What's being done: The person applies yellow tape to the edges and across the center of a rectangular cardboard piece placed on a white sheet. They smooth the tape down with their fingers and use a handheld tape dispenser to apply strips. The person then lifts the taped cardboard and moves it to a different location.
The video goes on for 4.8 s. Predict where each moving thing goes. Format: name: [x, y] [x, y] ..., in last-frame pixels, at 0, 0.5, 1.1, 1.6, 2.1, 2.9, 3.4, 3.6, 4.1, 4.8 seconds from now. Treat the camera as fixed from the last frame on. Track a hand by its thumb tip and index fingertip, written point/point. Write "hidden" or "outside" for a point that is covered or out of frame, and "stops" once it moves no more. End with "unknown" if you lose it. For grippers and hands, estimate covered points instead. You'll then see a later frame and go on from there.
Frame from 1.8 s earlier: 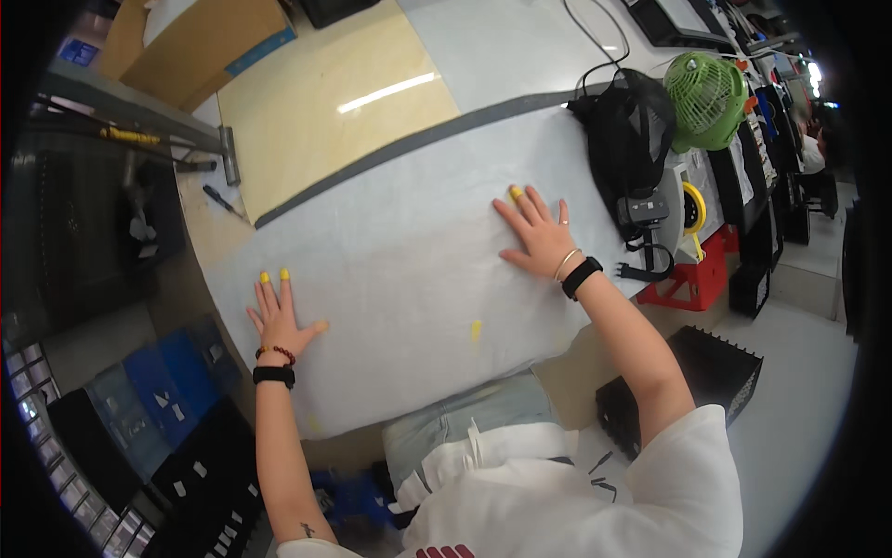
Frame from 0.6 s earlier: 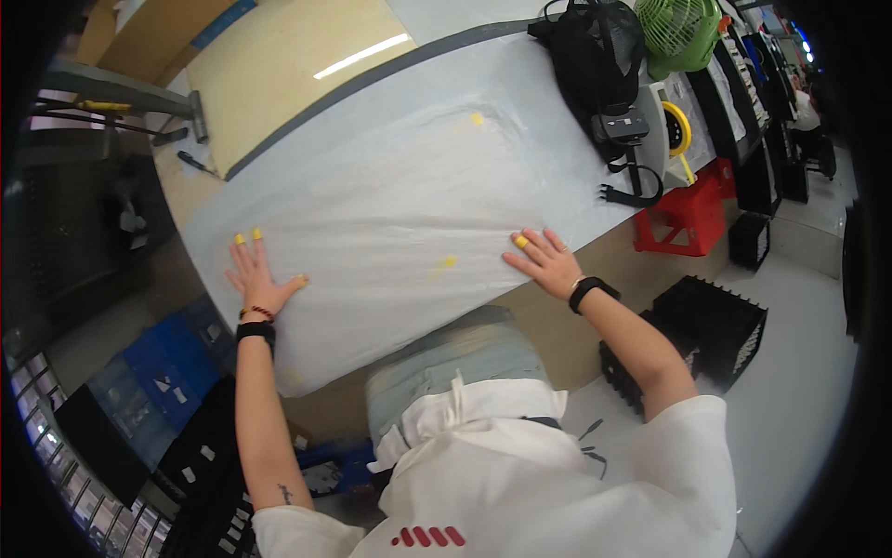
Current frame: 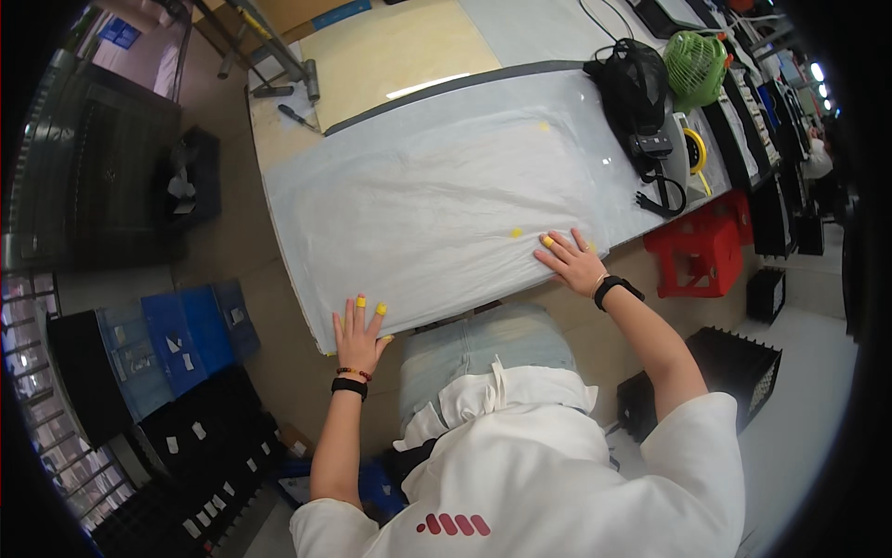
cardboard panel wrapped in white sheet and clear plastic: [443, 226] [443, 226] [443, 226] [443, 226] [443, 226] [453, 238] stops
left hand: [390, 339]/[379, 307] [348, 328]/[322, 315] [351, 308]/[325, 287] [369, 222]/[367, 178] [359, 235]/[354, 189] [365, 232]/[361, 192] [333, 215]/[324, 194] [332, 218]/[323, 194] [332, 219]/[324, 194] [352, 208]/[345, 188]
right hand: [554, 278]/[538, 252] [558, 282]/[549, 244] [564, 249]/[564, 213] [522, 172]/[506, 148] [544, 169]/[529, 137] [536, 165]/[525, 136] [534, 166]/[526, 138] [532, 164]/[523, 136] [532, 161]/[526, 136] [544, 157]/[544, 142]

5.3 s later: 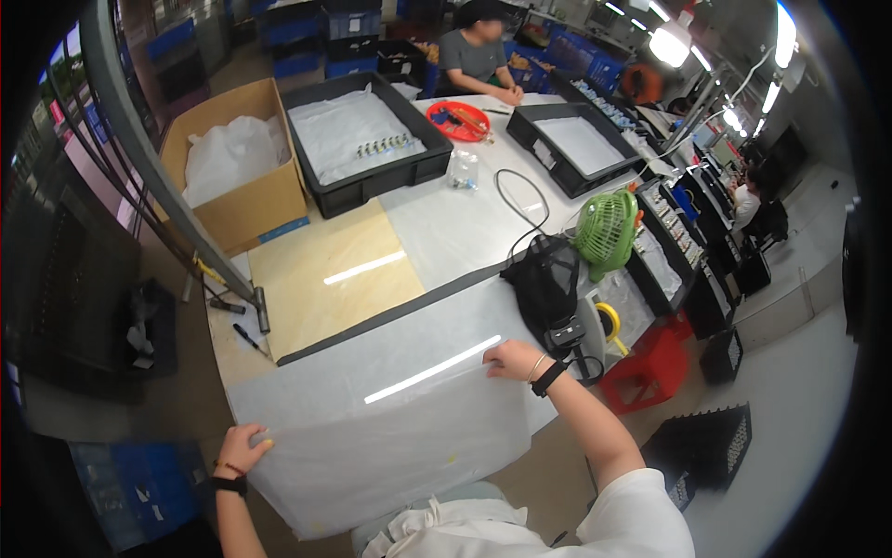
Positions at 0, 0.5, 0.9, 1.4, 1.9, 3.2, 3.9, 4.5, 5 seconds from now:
cardboard panel wrapped in white sheet and clear plastic: [397, 441] [393, 443] [363, 325] [383, 388] [380, 388] [386, 387] [382, 392] stops
left hand: [272, 446]/[262, 431] [192, 444]/[184, 438] [231, 460]/[232, 459] [303, 489]/[293, 478] [290, 480]/[282, 480] [288, 477]/[278, 480] [290, 481]/[278, 485] [292, 485]/[282, 489] [293, 487]/[285, 487]
right hand: [492, 374]/[489, 363] [541, 333]/[535, 324] [532, 350]/[525, 345] [502, 406]/[500, 393] [501, 391]/[509, 386] [515, 383]/[519, 381] stops

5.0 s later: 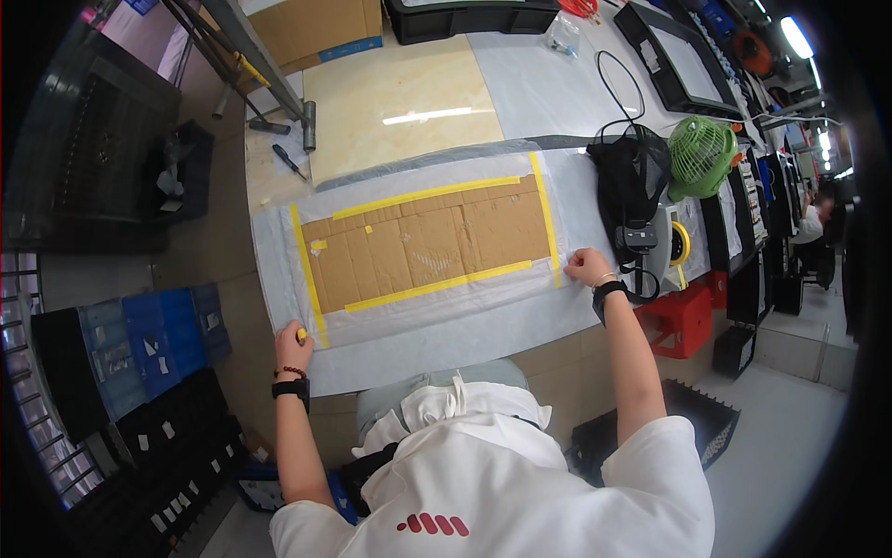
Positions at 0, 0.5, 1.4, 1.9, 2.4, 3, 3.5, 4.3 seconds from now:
left hand: [306, 337]/[298, 336] [324, 345]/[314, 332] [385, 363]/[374, 330] [342, 359]/[318, 333] [343, 360]/[320, 333] [296, 267]/[284, 237] [338, 214]/[331, 187] [335, 220]/[335, 212]
right hand: [568, 270]/[573, 269] [567, 271]/[575, 270] [512, 317]/[528, 281] [539, 299]/[554, 271] [547, 297]/[558, 270] [555, 229]/[557, 199] [517, 173]/[510, 155] [539, 190]/[526, 178]

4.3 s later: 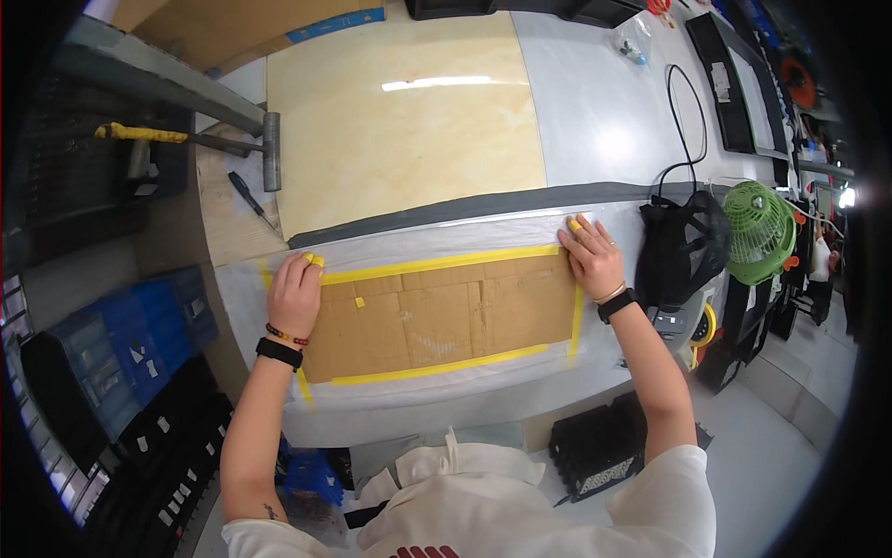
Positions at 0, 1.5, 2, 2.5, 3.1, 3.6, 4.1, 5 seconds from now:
cardboard panel wrapped in white sheet and clear plastic: [438, 314] [446, 295] [446, 295] [446, 295] [446, 295] [446, 295] [440, 280] [417, 273]
left hand: [316, 275]/[316, 266] [310, 305]/[287, 264] [308, 302]/[286, 261] [398, 359]/[391, 303] [401, 356]/[392, 299] [390, 349]/[381, 295] [309, 358]/[276, 337] [301, 355]/[268, 335]
right hand: [575, 249]/[563, 233] [593, 250]/[599, 221] [600, 274]/[602, 258] [593, 328]/[593, 320] [587, 339]/[590, 328] [581, 337]/[595, 322] [477, 364]/[494, 325] unknown

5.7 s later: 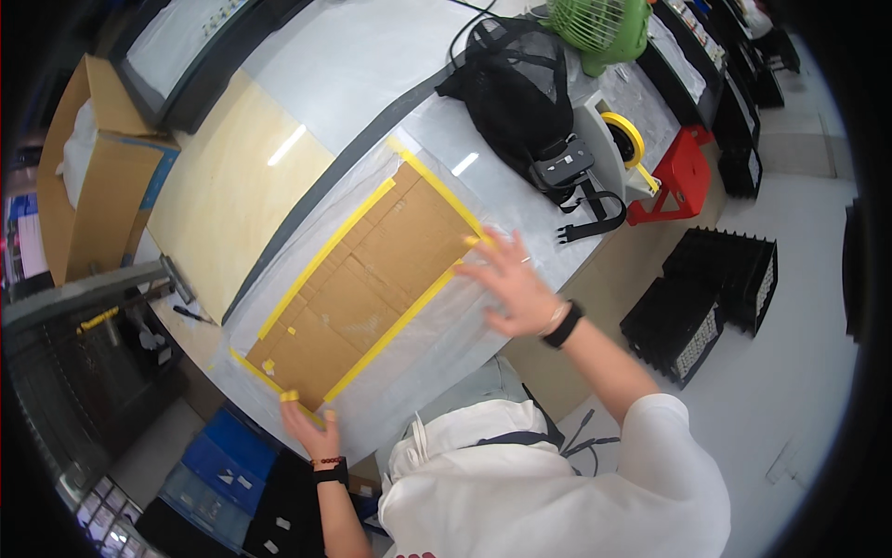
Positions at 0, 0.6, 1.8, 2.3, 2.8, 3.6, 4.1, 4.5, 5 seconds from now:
cardboard panel wrapped in white sheet and clear plastic: [362, 279] [360, 289] [357, 291] [349, 300] stops
strip of yellow tape: hidden hidden hidden hidden hidden [654, 175] [616, 149] [597, 137] [637, 165]
left hand: [335, 412]/[295, 395] [356, 406]/[348, 400] [290, 303]/[274, 288] [298, 299]/[291, 293] [324, 313]/[305, 294] [412, 397]/[379, 371] [573, 346]/[550, 329] [660, 272]/[650, 250] [653, 261]/[634, 244]
right hand: [490, 309]/[459, 269] [505, 263]/[508, 251] [420, 149]/[397, 147] [421, 155]/[409, 148] [404, 225]/[376, 194] [662, 182]/[667, 175] [616, 144]/[610, 153] [593, 131]/[587, 139] [649, 178]/[639, 185]

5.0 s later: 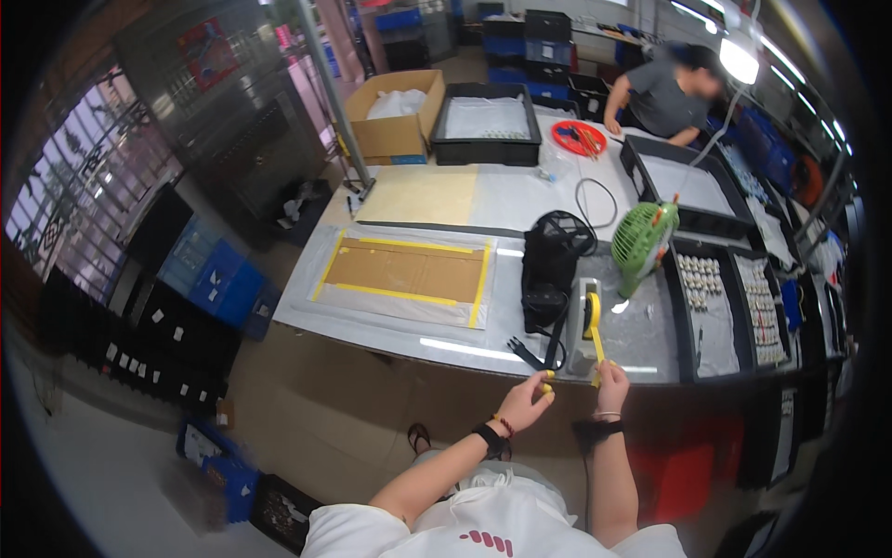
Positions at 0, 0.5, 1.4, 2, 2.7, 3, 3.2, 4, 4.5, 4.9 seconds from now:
strip of yellow tape: [599, 349] [581, 415] [569, 438] [571, 447] [488, 403] [378, 373] [369, 363] [378, 332] [383, 313] [384, 315]
left hand: [552, 395]/[547, 374] [560, 377]/[560, 380] [576, 365]/[581, 371] [582, 370]/[586, 373] [436, 364]/[443, 358] [317, 355]/[312, 344] [313, 347]/[313, 341] [326, 321]/[330, 317] [329, 312]/[326, 310] [340, 318]/[335, 311]
right hand: [603, 364]/[594, 369] [572, 479]/[562, 481] [556, 508]/[551, 509] [558, 495]/[556, 500] [546, 452]/[548, 450] [452, 395]/[449, 388] [428, 381]/[432, 377] [441, 345]/[442, 341] [438, 323]/[440, 322] [431, 328]/[433, 327]

